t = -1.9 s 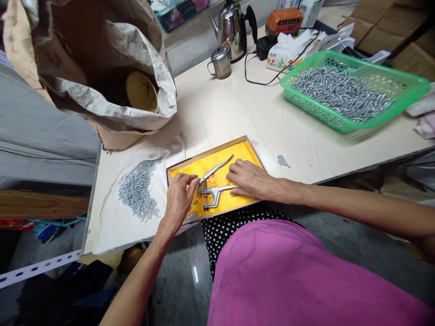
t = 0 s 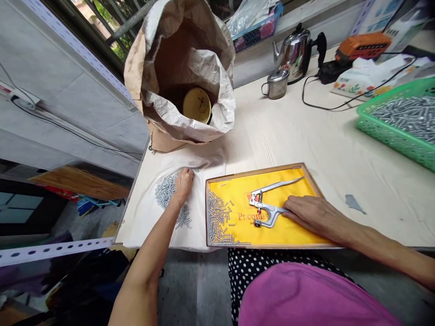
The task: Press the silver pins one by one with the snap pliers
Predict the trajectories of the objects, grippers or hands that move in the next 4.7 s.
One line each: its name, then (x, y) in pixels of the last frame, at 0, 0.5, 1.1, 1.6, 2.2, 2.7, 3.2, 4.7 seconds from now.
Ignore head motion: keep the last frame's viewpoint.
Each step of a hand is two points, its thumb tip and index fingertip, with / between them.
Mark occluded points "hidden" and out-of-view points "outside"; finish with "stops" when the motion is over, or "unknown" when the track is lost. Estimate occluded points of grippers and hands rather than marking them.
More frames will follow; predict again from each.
small silver pin: hidden (259, 217) (262, 219) (263, 219) (262, 221) stops
left hand: (192, 174)/(194, 176) (265, 218)/(256, 222) (269, 220)/(260, 224) (270, 221)/(262, 225) (266, 223)/(262, 225) (268, 223)/(263, 226) (270, 223)/(263, 227) (264, 222)/(259, 230)
right hand: (283, 213)/(288, 214) (288, 210)/(287, 215) (288, 210)/(286, 214) (287, 210)/(286, 214) (282, 217)/(276, 182) (277, 223)/(277, 225) (271, 225)/(267, 226) (288, 214)/(289, 194)

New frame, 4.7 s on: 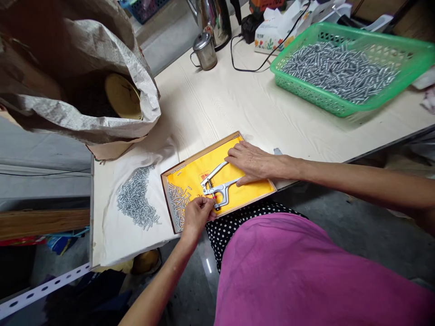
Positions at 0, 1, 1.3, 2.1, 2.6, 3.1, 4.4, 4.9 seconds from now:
left hand: (216, 198)/(214, 205) (231, 183)/(229, 183) (219, 181)/(210, 165) (207, 213)/(205, 214) (137, 185)/(138, 178) (153, 194)/(153, 187) (138, 189)/(147, 191) (202, 196)/(206, 194)
right hand: (235, 183)/(232, 166) (231, 177)/(232, 179) (228, 182)/(221, 173) (229, 185)/(232, 187) (235, 187)/(237, 188) (234, 186)/(237, 187) (232, 184)/(234, 186) (231, 182)/(235, 182)

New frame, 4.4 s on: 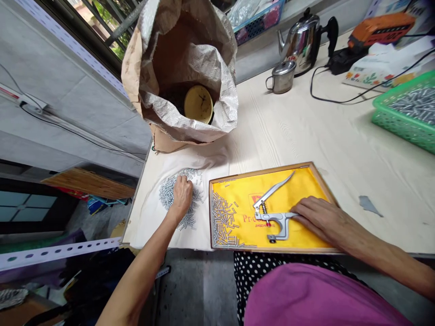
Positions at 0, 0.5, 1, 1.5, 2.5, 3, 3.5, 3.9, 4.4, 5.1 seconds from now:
silver snap pliers: (273, 212) (274, 210) (276, 210) (277, 213) (278, 213) (274, 212) (281, 212) (283, 214) (285, 212) (280, 205)
left hand: (186, 184)/(192, 189) (252, 216)/(254, 215) (277, 226)/(265, 226) (278, 230)/(267, 232) (284, 235)/(270, 238) (279, 233)/(268, 240) (279, 233)/(271, 238) (276, 231)/(269, 237) (292, 220)/(290, 195) (284, 210)/(280, 208)
right hand: (294, 216)/(293, 218) (293, 213)/(295, 214) (297, 213)/(296, 215) (299, 215)/(299, 220) (299, 216)/(297, 220) (280, 182)/(278, 185) (298, 216)/(281, 186) (300, 219)/(287, 193) (300, 220)/(286, 193) (290, 204)/(291, 207)

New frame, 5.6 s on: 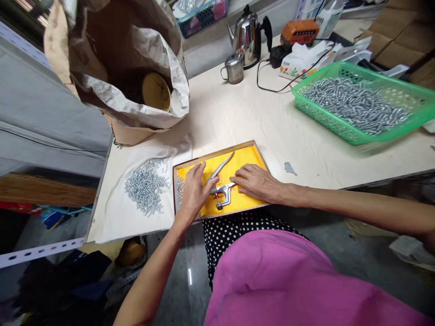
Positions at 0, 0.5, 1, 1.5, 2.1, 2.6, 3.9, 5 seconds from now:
silver snap pliers: (222, 185) (221, 179) (230, 185) (230, 185) (225, 185) (226, 187) (226, 188) (236, 188)
small silver pin: hidden hidden hidden hidden (192, 189) (219, 198) (221, 203) hidden
left hand: (217, 179)/(208, 165) (203, 194)/(205, 196) (200, 196)/(201, 196) (167, 186)/(168, 189) (192, 190)/(193, 192) (217, 197)/(218, 200) (223, 203)/(217, 212) (240, 191)/(237, 185)
right hand: (239, 188)/(233, 182) (235, 178)/(236, 181) (247, 193)/(243, 191) (244, 193)/(241, 191) (240, 189)/(238, 192) (239, 189)/(236, 191) (241, 190)/(230, 165) (239, 187)/(241, 185)

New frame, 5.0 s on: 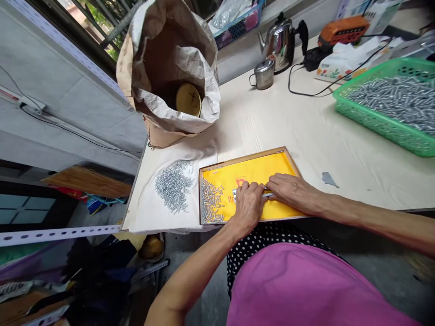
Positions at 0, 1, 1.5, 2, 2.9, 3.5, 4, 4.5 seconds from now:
silver snap pliers: (262, 194) (262, 194) (256, 193) (248, 193) stops
left hand: (267, 197)/(264, 191) (262, 197)/(264, 194) (265, 196)/(262, 196) (246, 189)/(243, 185) (217, 203)/(218, 203) (170, 208)/(170, 212) (187, 214)/(190, 212) (192, 206)/(194, 206)
right hand: (266, 194)/(268, 191) (269, 197)/(269, 197) (263, 198)/(269, 196) (264, 198)/(261, 186) (266, 194)/(267, 194) unknown

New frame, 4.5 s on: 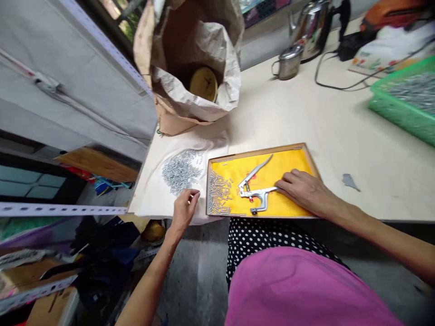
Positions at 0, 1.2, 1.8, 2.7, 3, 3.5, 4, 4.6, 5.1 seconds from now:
silver snap pliers: (256, 189) (258, 188) (257, 187) (261, 186) (261, 186) (261, 184) (260, 185) (260, 187) (268, 186)
small silver pin: (198, 193) (252, 198) (253, 198) (254, 199) (254, 198) (253, 196) (255, 199) (253, 200) hidden
left hand: (200, 195)/(201, 195) (259, 200)/(250, 206) (260, 200)/(252, 205) (258, 198)/(252, 203) (256, 198)/(254, 203) (256, 198)/(253, 202) (261, 199)/(255, 206) (257, 199)/(253, 207) (273, 195)/(273, 172)
right hand: (278, 189)/(280, 190) (279, 186)/(276, 186) (280, 186)/(276, 186) (283, 186)/(283, 190) (283, 188)/(283, 192) (282, 187)/(282, 192) (275, 189)/(278, 185) (276, 193)/(272, 169) (276, 194)/(278, 178)

